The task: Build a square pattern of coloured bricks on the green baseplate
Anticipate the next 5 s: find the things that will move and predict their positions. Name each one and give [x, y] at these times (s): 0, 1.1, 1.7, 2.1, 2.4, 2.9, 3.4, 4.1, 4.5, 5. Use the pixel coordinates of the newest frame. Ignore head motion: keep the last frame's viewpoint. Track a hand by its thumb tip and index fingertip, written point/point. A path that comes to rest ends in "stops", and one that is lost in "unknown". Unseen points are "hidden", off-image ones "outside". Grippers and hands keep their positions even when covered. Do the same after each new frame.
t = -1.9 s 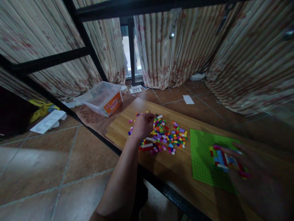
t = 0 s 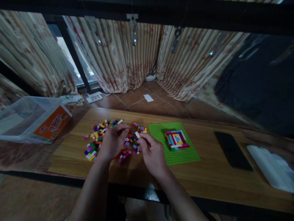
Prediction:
long white brick: [138, 136] [169, 138] [171, 139] [172, 139] [172, 139] [174, 141] [172, 142] [167, 140] [165, 140] [164, 140]
left hand: [130, 130]/[132, 129] [164, 139]/[166, 135] [167, 142]/[171, 136] [169, 144]/[173, 138] [168, 144]/[173, 138] [168, 145]/[173, 140] [169, 148]/[175, 144] stops
right hand: [141, 140]/[136, 138] [173, 143]/[172, 147] [172, 144]/[173, 149] [173, 144]/[173, 149] [173, 144]/[173, 147] [176, 137]/[169, 133] [174, 139]/[168, 135] [170, 138]/[171, 137] [170, 139]/[171, 140] [171, 140]/[172, 144]

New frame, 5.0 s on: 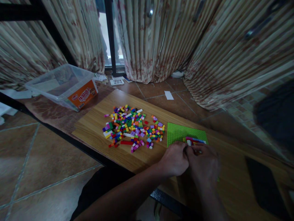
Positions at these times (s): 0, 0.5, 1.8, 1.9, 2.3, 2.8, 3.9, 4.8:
green baseplate with square brick pattern: [188, 145] [188, 145] [188, 145] [188, 145] [188, 145] [190, 154] stops
left hand: [185, 153]/[194, 153] [188, 155]/[195, 156] [185, 159]/[193, 150] [185, 159]/[192, 149] [185, 157]/[192, 148] [186, 162]/[191, 152] [178, 147]/[184, 144] [147, 120]/[151, 118]
right hand: [191, 146]/[190, 150] [191, 147]/[191, 151] [194, 145]/[197, 146] [193, 146]/[197, 146] [195, 145]/[199, 142] [216, 150]/[209, 150] [211, 152]/[207, 167] [221, 147]/[213, 152]

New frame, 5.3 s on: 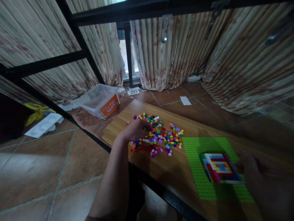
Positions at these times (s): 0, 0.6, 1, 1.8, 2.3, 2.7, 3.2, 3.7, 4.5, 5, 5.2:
long white brick: [147, 141] [148, 139] [149, 137] [205, 159] [189, 144] [170, 133] [162, 131] stops
left hand: [148, 134]/[153, 133] [147, 142]/[148, 141] [147, 138]/[148, 139] [201, 160]/[205, 161] [187, 146]/[189, 146] [168, 134]/[171, 135] [151, 124]/[155, 122] [100, 108]/[104, 108] stops
right hand: [242, 155]/[239, 164] [231, 152]/[229, 161] [247, 154]/[242, 161] [232, 161]/[225, 157] [256, 158]/[249, 158] [246, 155]/[241, 155] [229, 152]/[226, 152] unknown

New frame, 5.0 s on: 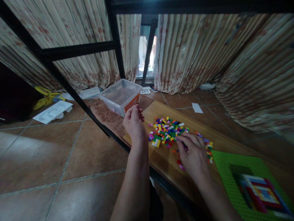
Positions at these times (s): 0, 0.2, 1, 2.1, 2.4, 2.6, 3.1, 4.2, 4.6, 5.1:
small yellow brick: hidden hidden [221, 149] [276, 203] [275, 203] [275, 203] [274, 202] [269, 200] hidden hidden
left hand: [137, 107]/[138, 107] [137, 106]/[139, 106] [175, 114]/[173, 112] [247, 188]/[254, 188] [247, 188]/[255, 190] [251, 190]/[258, 191] [276, 207]/[278, 205] [248, 195]/[266, 192] outside/[279, 202] outside/[266, 199]
right hand: [178, 141]/[175, 138] [164, 127]/[164, 126] [227, 152]/[217, 146] [290, 206]/[277, 201] [288, 206]/[274, 200] [288, 205]/[274, 199] [289, 208]/[275, 200] [275, 205]/[270, 195] [287, 200]/[276, 192] [274, 197]/[267, 187]

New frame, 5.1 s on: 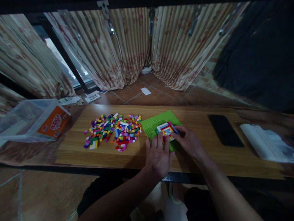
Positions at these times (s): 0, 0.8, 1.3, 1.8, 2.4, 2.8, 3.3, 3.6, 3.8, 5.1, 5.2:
green baseplate with square brick pattern: [164, 131] [167, 133] [169, 133] stops
left hand: [172, 152]/[169, 137] [160, 144]/[162, 127] [158, 141]/[161, 122] [129, 121]/[130, 112] [110, 121]/[112, 114] [111, 121]/[114, 116] [109, 120]/[113, 116] [110, 121]/[113, 117] [110, 120]/[113, 117] [125, 127]/[128, 125] [130, 131]/[134, 131]
right hand: [171, 133]/[171, 129] [181, 127]/[176, 130] [178, 127]/[178, 129] [165, 125]/[164, 121] [134, 140]/[134, 137] [132, 137]/[132, 135] [124, 149]/[122, 146] [129, 144]/[128, 143] [127, 146]/[124, 146] [131, 131]/[132, 139] [134, 130]/[133, 137]

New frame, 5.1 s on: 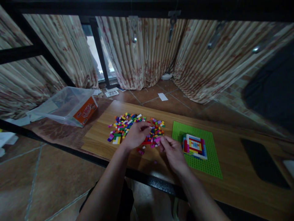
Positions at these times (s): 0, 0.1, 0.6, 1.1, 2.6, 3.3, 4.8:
small pink brick: [158, 141] [160, 139] [172, 136] [183, 136] [183, 136] [185, 137] hidden
left hand: [152, 130]/[154, 129] [158, 136]/[161, 136] [174, 138]/[176, 138] [185, 136]/[186, 135] [184, 136]/[187, 137] [152, 127]/[157, 128] [163, 134]/[168, 133]
right hand: [161, 136]/[158, 144] [164, 136]/[160, 143] [191, 134]/[187, 134] [221, 136]/[216, 137] [202, 142]/[200, 141] [201, 142]/[200, 144] [177, 142]/[174, 141]

